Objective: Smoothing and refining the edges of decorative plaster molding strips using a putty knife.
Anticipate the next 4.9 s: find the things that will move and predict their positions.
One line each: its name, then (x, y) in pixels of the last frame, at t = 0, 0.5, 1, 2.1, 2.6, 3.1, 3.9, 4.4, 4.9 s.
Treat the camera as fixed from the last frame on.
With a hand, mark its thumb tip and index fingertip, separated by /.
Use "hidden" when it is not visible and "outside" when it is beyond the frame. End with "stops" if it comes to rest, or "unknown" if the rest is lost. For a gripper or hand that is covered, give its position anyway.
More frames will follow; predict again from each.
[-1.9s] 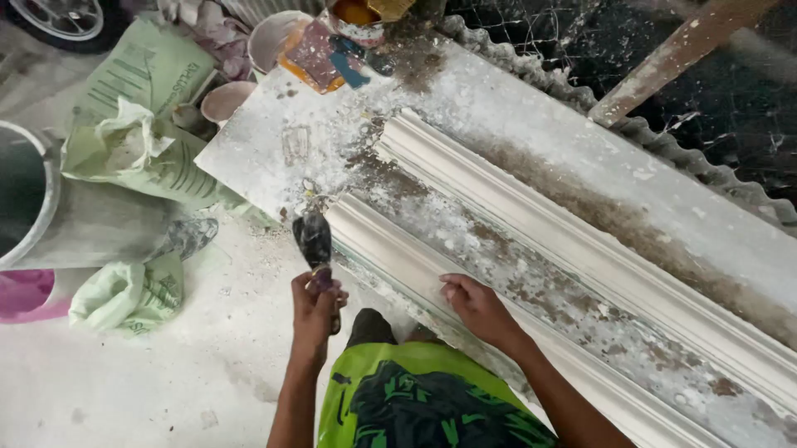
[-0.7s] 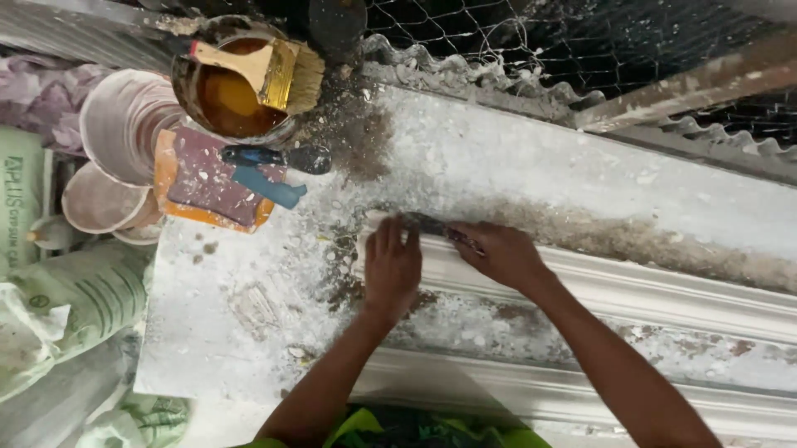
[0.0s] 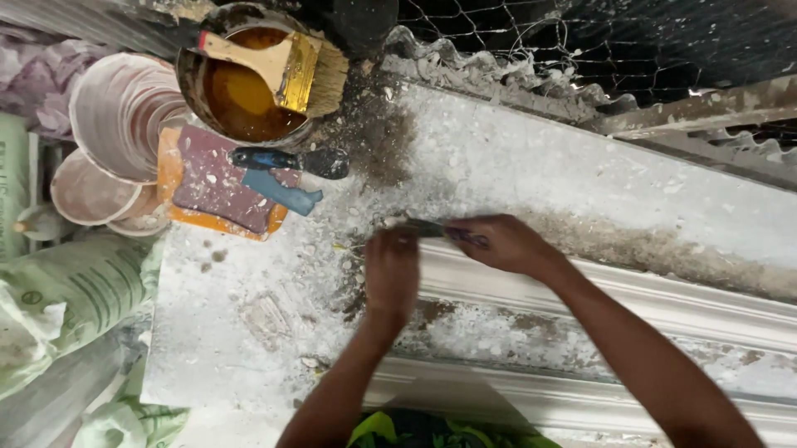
putty knife with dark purple handle: (442, 230) (446, 220) (418, 215) (456, 248) (495, 261) (599, 273) (652, 279) (561, 265) (565, 282)
left hand: (405, 252)/(405, 231) (412, 246)/(396, 219) (413, 233)/(406, 219) (435, 246)/(445, 243) (485, 258)/(494, 257) (586, 277)/(581, 271) (639, 278)/(639, 275) (559, 276)/(551, 263) (554, 286)/(548, 276)
right hand: (458, 248)/(441, 225) (456, 248)/(454, 221) (501, 319)/(494, 319) (543, 344)/(595, 330) (545, 348)/(595, 330) (549, 346)/(596, 330) (677, 382)/(696, 365) (666, 370)/(697, 355) (656, 372)/(698, 361)

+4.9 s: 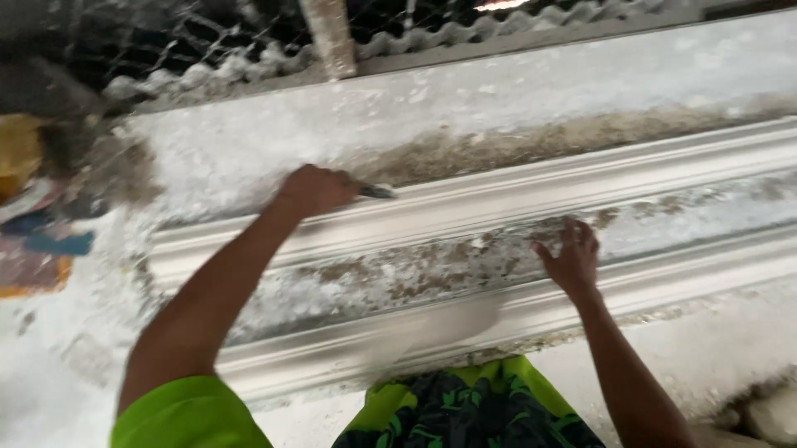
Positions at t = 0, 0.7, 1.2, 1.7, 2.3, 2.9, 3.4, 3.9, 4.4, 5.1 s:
putty knife with dark purple handle: (362, 189) (411, 175) (584, 142) (671, 119) (647, 137) outside outside outside outside outside
left hand: (347, 196)/(348, 191) (393, 178)/(399, 174) (573, 146)/(574, 147) (662, 122)/(654, 123) (637, 144)/(631, 139) outside outside outside outside outside
right hand: (533, 246)/(570, 217) (520, 247)/(554, 222) (638, 236)/(650, 217) (721, 216)/(760, 184) (697, 226)/(736, 188) outside outside outside outside outside

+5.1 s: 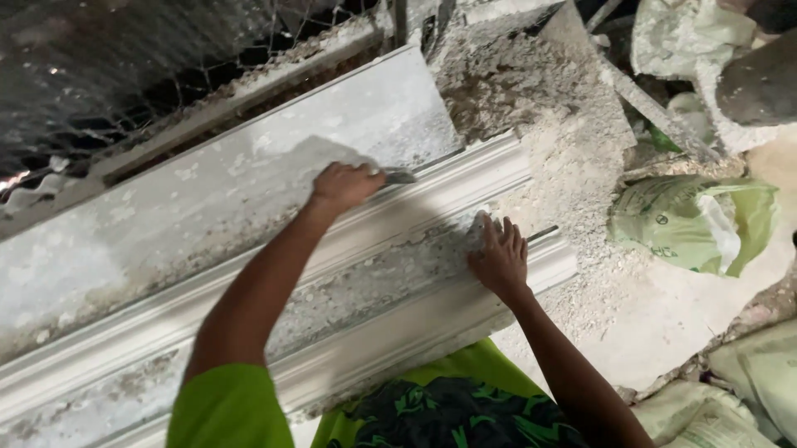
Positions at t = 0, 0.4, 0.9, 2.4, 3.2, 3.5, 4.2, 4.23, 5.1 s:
putty knife with dark purple handle: (385, 177) (453, 148) (460, 144) (418, 100) (250, 339) (264, 413) outside outside outside
left hand: (371, 187)/(376, 174) (435, 152)/(437, 149) (447, 149)/(447, 151) (409, 121)/(414, 104) (266, 352)/(248, 343) (277, 414)/(257, 406) outside outside outside
right hand: (471, 254)/(489, 213) (469, 257)/(498, 211) (463, 265)/(493, 214) (465, 260)/(495, 206) (448, 242)/(473, 198) (365, 284)/(367, 258) outside outside outside

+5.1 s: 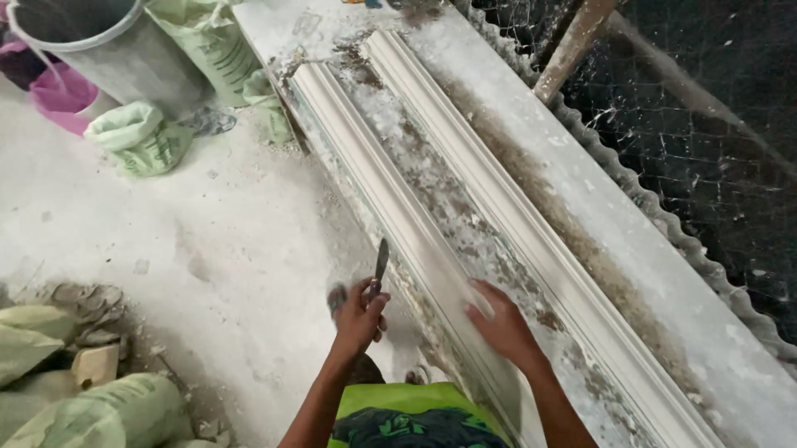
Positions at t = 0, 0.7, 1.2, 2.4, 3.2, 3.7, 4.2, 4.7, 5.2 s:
putty knife with dark purple handle: (376, 279) (368, 65) (369, 51) (369, 63) (353, 47) (363, 48) (360, 21) (366, 20) (408, 105)
left hand: (382, 299)/(374, 281) (375, 80)/(365, 66) (377, 66)/(365, 58) (375, 70)/(374, 74) (351, 54)/(352, 51) (351, 50)/(356, 45) (346, 18)/(357, 23) (350, 16)/(360, 20) (392, 104)/(402, 109)
right hand: (469, 308)/(470, 286) (432, 157)/(457, 144) (430, 160)/(467, 142) (427, 161)/(466, 146) (436, 199)/(470, 193) (431, 210)/(449, 211) (415, 171)/(443, 180) (413, 158)/(439, 169) (412, 163)/(443, 180)

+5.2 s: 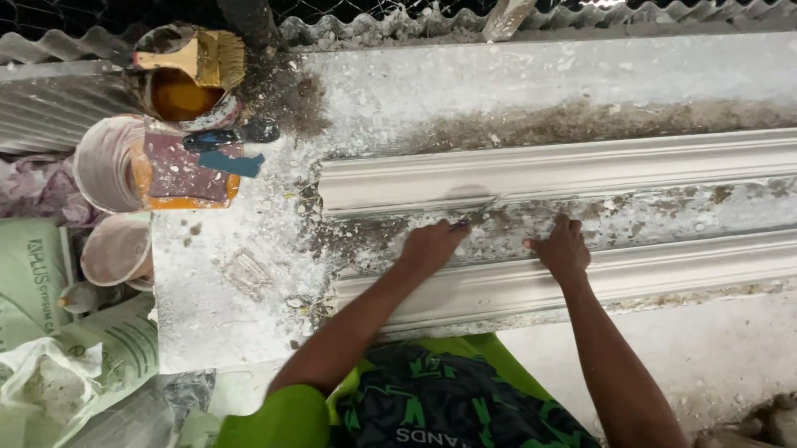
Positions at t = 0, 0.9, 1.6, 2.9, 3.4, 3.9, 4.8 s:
putty knife with dark purple handle: (466, 219) (510, 209) (579, 199) (560, 206) (745, 188) (637, 191) (730, 187)
left hand: (456, 239)/(467, 229) (508, 225)/(503, 227) (562, 217)/(575, 210) (543, 225)/(554, 217) (732, 200)/(740, 193) (633, 210)/(632, 202) (721, 201)/(721, 193)
right hand: (522, 242)/(558, 217) (540, 240)/(572, 222) (634, 229)/(657, 209) (668, 232)/(679, 217) (764, 235)/(761, 222) outside outside

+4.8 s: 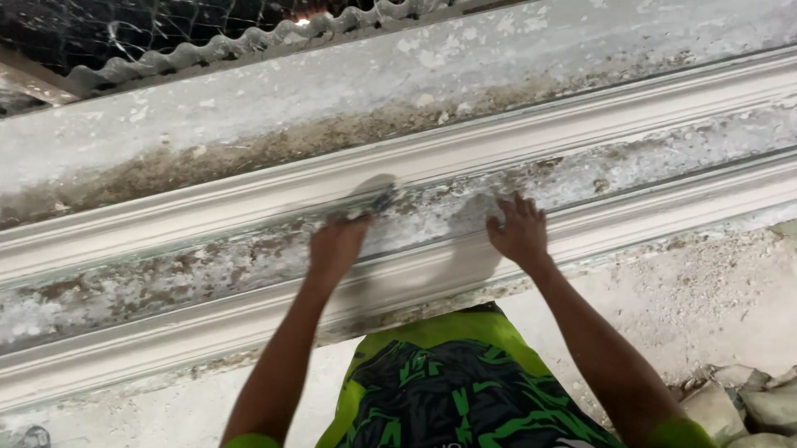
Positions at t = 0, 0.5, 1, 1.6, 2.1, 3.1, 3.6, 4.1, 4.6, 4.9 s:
putty knife with dark purple handle: (372, 210) (536, 160) (510, 184) (495, 194) (608, 148) (686, 136) (542, 180) (684, 141) (687, 141) (791, 128)
left hand: (362, 227)/(369, 218) (528, 180)/(534, 169) (505, 197)/(513, 182) (495, 212)/(493, 205) (607, 167)/(607, 152) (698, 142)/(682, 148) (540, 196)/(544, 182) (686, 158)/(686, 153) (684, 157)/(685, 148) (790, 145)/(792, 138)
right hand: (492, 218)/(500, 198) (578, 199)/(577, 184) (659, 165)/(661, 161) (644, 183)/(648, 172) (666, 158)/(665, 154) (725, 158)/(720, 142) (721, 156)/(721, 137) (722, 170)/(722, 147) (742, 165)/(742, 145) outside

